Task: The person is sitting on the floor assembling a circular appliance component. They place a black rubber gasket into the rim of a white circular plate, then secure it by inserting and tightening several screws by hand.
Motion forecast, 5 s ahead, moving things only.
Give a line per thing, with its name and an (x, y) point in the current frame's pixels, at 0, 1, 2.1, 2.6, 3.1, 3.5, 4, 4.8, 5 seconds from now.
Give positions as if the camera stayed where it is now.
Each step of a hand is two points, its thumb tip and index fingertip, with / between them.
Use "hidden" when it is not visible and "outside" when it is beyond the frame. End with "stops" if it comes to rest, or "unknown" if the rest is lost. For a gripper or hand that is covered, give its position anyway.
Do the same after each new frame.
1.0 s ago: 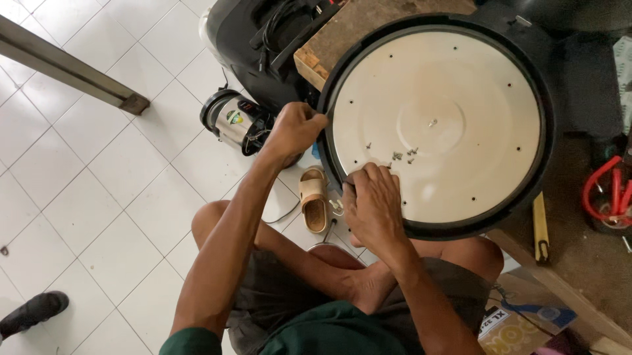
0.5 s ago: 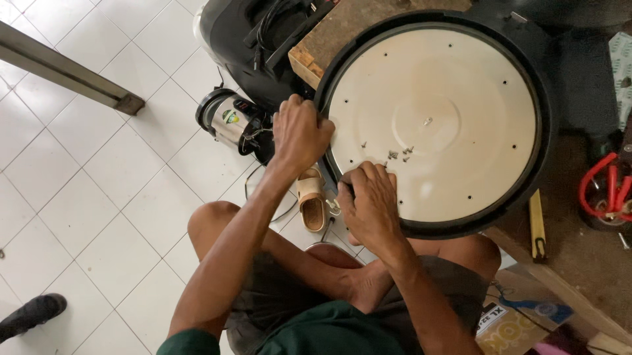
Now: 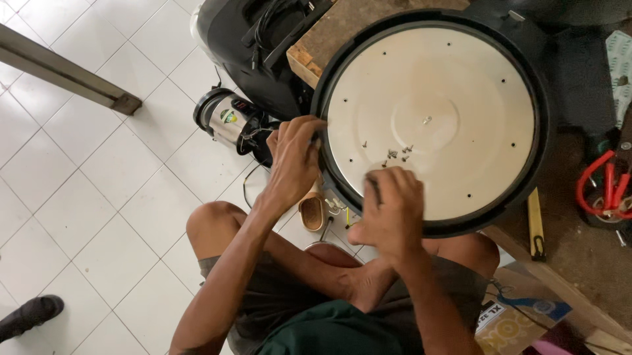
small metal screw: (364, 144) (360, 144) (352, 159) stops
left hand: (318, 148)/(327, 128) (339, 173)/(310, 131) (347, 176)/(317, 146) (350, 174)/(317, 148) (346, 173)/(313, 148) (350, 174)/(316, 148) (348, 177)/(320, 147) (349, 168)/(314, 145) (348, 166)/(314, 144)
right hand: (365, 182)/(367, 178) (358, 151)/(358, 143) (353, 161)/(350, 161) (347, 158)/(346, 158) (353, 156)/(349, 156) (353, 155)/(350, 156) stops

